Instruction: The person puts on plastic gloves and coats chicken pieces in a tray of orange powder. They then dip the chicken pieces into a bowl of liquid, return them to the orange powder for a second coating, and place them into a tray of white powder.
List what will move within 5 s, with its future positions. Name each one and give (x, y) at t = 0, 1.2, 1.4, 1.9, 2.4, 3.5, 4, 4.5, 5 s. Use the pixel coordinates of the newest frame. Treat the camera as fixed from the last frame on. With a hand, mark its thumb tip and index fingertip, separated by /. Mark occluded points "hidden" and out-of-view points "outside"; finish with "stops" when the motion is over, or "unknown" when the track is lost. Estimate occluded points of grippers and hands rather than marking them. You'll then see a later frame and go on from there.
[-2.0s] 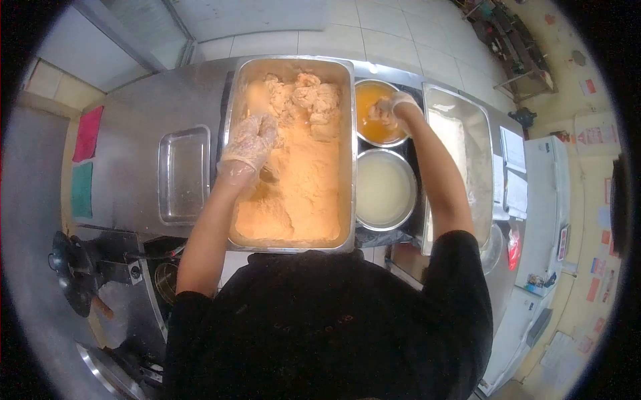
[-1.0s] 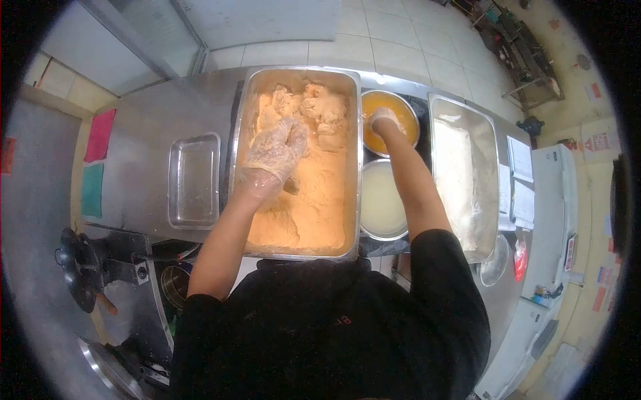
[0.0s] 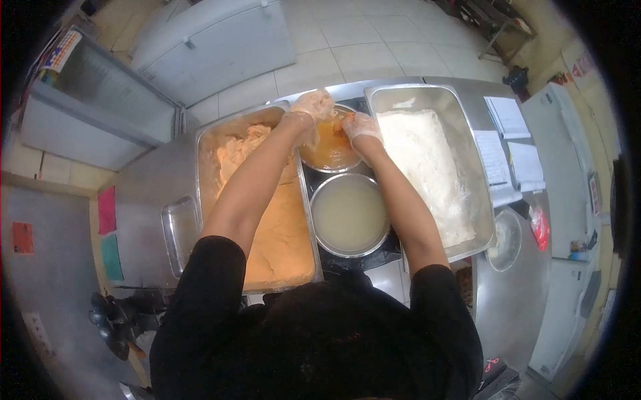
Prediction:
bunch of coated chicken pieces: (340, 127) (346, 133) (347, 132) (337, 124) (335, 121) (333, 116) (333, 120) stops
left hand: (330, 101)/(327, 97) (345, 136)/(343, 126) (348, 134)/(344, 126) (334, 118)/(320, 120) (329, 116)/(330, 122) (323, 109)/(321, 112) (324, 116)/(323, 120) stops
right hand: (343, 117)/(345, 124) (350, 127)/(356, 123) (351, 126)/(358, 121) (341, 121)/(348, 117) (336, 118)/(338, 121) (330, 114)/(336, 111) stops

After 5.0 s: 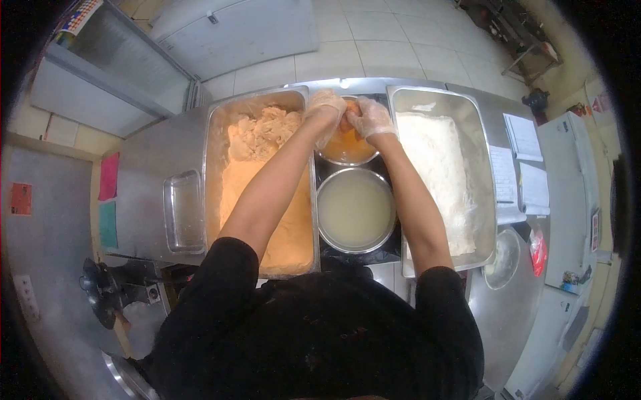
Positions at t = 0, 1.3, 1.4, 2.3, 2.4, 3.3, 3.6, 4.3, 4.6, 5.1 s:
bunch of coated chicken pieces: (351, 114) (356, 110) (358, 104) (271, 221) (286, 250) (278, 241) stops
bunch of coated chicken pieces: hidden hidden hidden hidden (244, 253) (236, 237) stops
bunch of coated chicken pieces: hidden hidden hidden hidden hidden (279, 158) (274, 172) (258, 185) (272, 190) (255, 189)
left hand: (342, 109)/(339, 112) (348, 109)/(344, 109) (348, 105)/(346, 106) (240, 207)/(241, 209) (245, 225)/(245, 224) (243, 162)/(244, 157) (247, 171)/(244, 169) (247, 177)/(249, 173) (253, 171)/(253, 170) (236, 182)/(240, 182)
right hand: (349, 106)/(355, 108) (355, 101)/(363, 101) (357, 93)/(366, 96) (258, 211)/(272, 205) (256, 231)/(267, 222) (267, 164)/(289, 158) (267, 175)/(282, 160) (263, 172)/(268, 169) (273, 173)/(281, 170) (255, 171)/(267, 172)

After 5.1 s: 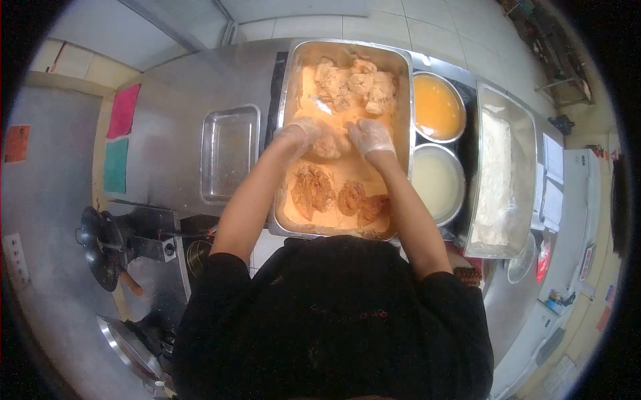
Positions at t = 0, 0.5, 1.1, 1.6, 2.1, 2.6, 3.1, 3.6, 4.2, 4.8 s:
bunch of coated chicken pieces: (343, 142) (347, 121) (343, 133) (347, 130) (342, 122) (342, 132) (344, 155) (359, 154) (370, 154) (373, 156)
bunch of coated chicken pieces: hidden hidden hidden hidden hidden hidden (326, 84) (330, 78) (327, 77) (337, 126)
left hand: (336, 130)/(333, 130) (344, 106)/(329, 109) (341, 133)/(343, 119) (345, 144)/(350, 130) (335, 138)/(334, 123) (333, 142)/(333, 124) (332, 154)/(338, 142) (336, 81)/(322, 81) (333, 82)/(324, 80) (332, 110)/(327, 105)
right hand: (350, 123)/(358, 126) (343, 124)/(357, 123) (362, 146)/(364, 128) (347, 148)/(346, 141) (342, 140)/(344, 139) (343, 154)/(341, 139) (349, 142)/(350, 144) (371, 154)/(372, 150) (376, 155)/(377, 147) (376, 153)/(379, 150)

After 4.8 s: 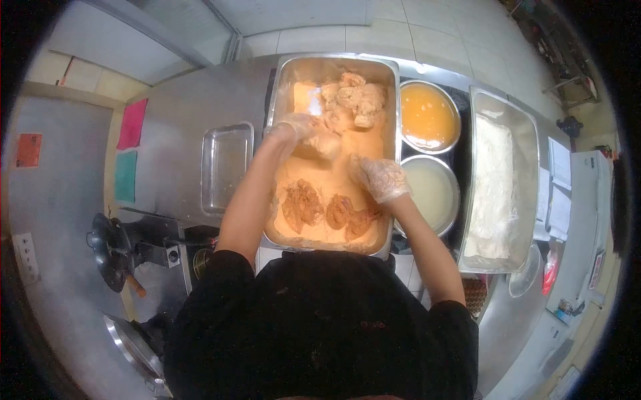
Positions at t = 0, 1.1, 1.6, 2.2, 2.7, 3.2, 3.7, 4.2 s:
bunch of coated chicken pieces: (357, 171) (357, 171) (343, 153) (432, 110) (424, 114) hidden hidden hidden
bunch of coated chicken pieces: (322, 142) (323, 147) (314, 142) (304, 144) (308, 154) (358, 170) (361, 176) (360, 169)
left hand: (318, 125)/(315, 121) (326, 140)/(319, 135) (324, 118)/(318, 116) (307, 121)/(303, 117) (319, 126)/(315, 125) (374, 138)/(370, 131) (396, 160)/(394, 154) (395, 154)/(395, 150)
right hand: (359, 168)/(363, 164) (359, 169)/(364, 166) (355, 153)/(357, 147) (424, 90)/(431, 88) (431, 115)/(431, 113) (409, 123)/(411, 120) (414, 127)/(416, 122) (435, 140)/(438, 133)

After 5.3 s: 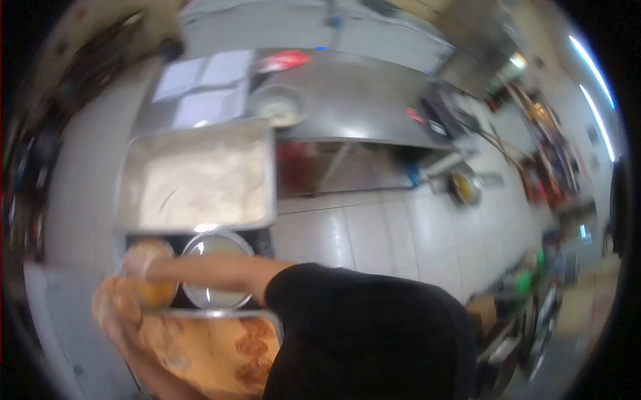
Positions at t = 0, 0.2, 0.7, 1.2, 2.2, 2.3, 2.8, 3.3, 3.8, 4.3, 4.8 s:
bunch of coated chicken pieces: (126, 303) (134, 287) hidden hidden hidden hidden hidden (147, 279) (140, 283) (141, 283) (130, 294)
left hand: (109, 282)/(111, 279) (117, 266)/(120, 266) (144, 262)/(133, 253) (153, 266)/(141, 258) (155, 269)/(152, 268) (157, 268)/(154, 268) (153, 267)/(150, 266) (135, 276)/(131, 276) (126, 280)/(124, 277) (122, 272)/(120, 274) (125, 275)/(125, 274)
right hand: (137, 268)/(139, 265) (136, 269)/(135, 263) (142, 264)/(140, 261) (136, 258)/(136, 256) (141, 265)/(139, 255) (141, 266)/(139, 256) (142, 270)/(139, 256) (122, 263)/(125, 260) (123, 270)/(126, 265) (124, 269)/(125, 265) (130, 281)/(126, 277)

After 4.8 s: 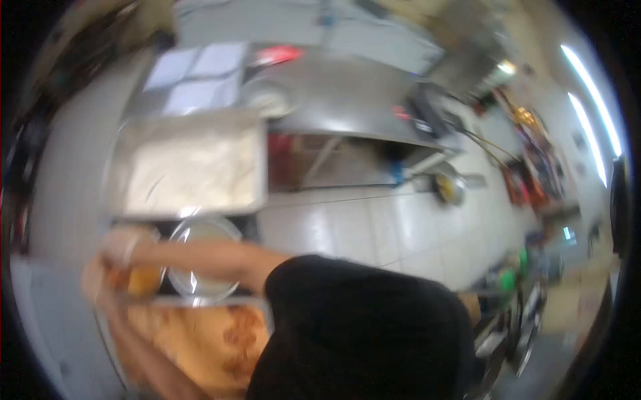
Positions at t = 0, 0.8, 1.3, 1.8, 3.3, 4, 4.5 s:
bunch of coated chicken pieces: (122, 269) (120, 260) (118, 259) (117, 263) (115, 265) (118, 257) (107, 272)
left hand: (113, 260)/(112, 259) (107, 254)/(105, 248) (110, 255)/(107, 248) (111, 254)/(112, 252) (101, 258)/(101, 256) (102, 260)/(104, 262) (90, 285)/(86, 283)
right hand: (119, 264)/(115, 259) (124, 260)/(121, 255) (120, 253)/(121, 252) (123, 253)/(123, 248) (119, 260)/(118, 252) (107, 247)/(108, 243) (87, 261)/(97, 264)

